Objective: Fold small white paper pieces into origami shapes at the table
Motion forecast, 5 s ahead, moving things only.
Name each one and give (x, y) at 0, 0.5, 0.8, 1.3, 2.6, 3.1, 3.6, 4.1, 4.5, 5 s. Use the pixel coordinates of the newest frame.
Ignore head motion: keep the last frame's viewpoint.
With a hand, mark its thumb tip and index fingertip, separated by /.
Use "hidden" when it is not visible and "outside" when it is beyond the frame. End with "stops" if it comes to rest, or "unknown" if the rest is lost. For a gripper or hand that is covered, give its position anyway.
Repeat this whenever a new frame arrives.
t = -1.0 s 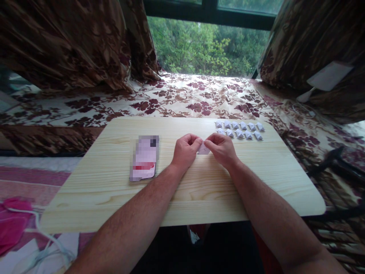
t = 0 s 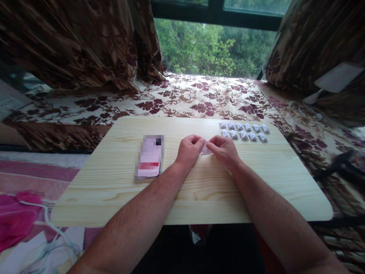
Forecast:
small white folded paper: (206, 148) (204, 148) (205, 148) (206, 147) (205, 148) (204, 149) (206, 151) (207, 152) (207, 151) (208, 140)
right hand: (206, 144)/(209, 148) (207, 144)/(208, 147) (206, 145)/(209, 148) (207, 143)/(210, 148) (205, 145)/(209, 150) (206, 145)/(210, 151) (206, 145)/(210, 150) (207, 145)/(211, 149) (208, 142)/(210, 148) (209, 142)/(208, 140)

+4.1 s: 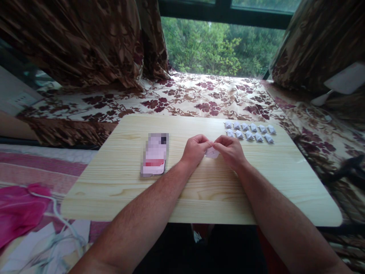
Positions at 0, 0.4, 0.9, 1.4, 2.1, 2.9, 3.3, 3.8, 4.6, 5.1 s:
small white folded paper: (212, 151) (212, 150) (213, 139) (215, 138) (210, 135) stops
left hand: (214, 142)/(209, 147) (214, 141)/(209, 145) (211, 139)/(209, 137) (214, 140)/(210, 142) (214, 140)/(210, 140) (213, 141)/(212, 144) stops
right hand: (213, 144)/(216, 148) (214, 141)/(216, 147) (215, 141)/(214, 140) (218, 136)/(221, 134) (215, 139)/(219, 137) (215, 141)/(216, 139) (217, 143)/(213, 143) (217, 144)/(212, 145) (215, 140)/(218, 145) (214, 140)/(217, 146)

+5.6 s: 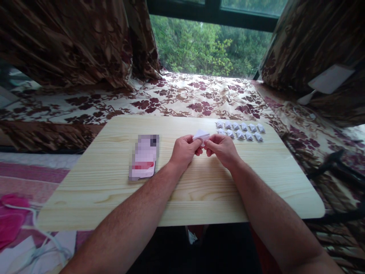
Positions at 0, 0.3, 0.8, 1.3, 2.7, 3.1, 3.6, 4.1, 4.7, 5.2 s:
small white folded paper: (201, 135) (202, 135) (203, 136) (203, 136) (204, 137) (201, 143) (200, 149) (203, 146) (204, 142) (203, 140)
right hand: (204, 142)/(206, 146) (205, 141)/(207, 145) (206, 143)/(207, 146) (207, 144)/(208, 146) (206, 142)/(208, 147) (203, 146)/(206, 150) (207, 149)/(206, 147) (209, 145)/(207, 140) (209, 138)/(209, 132) (207, 140)/(211, 144)

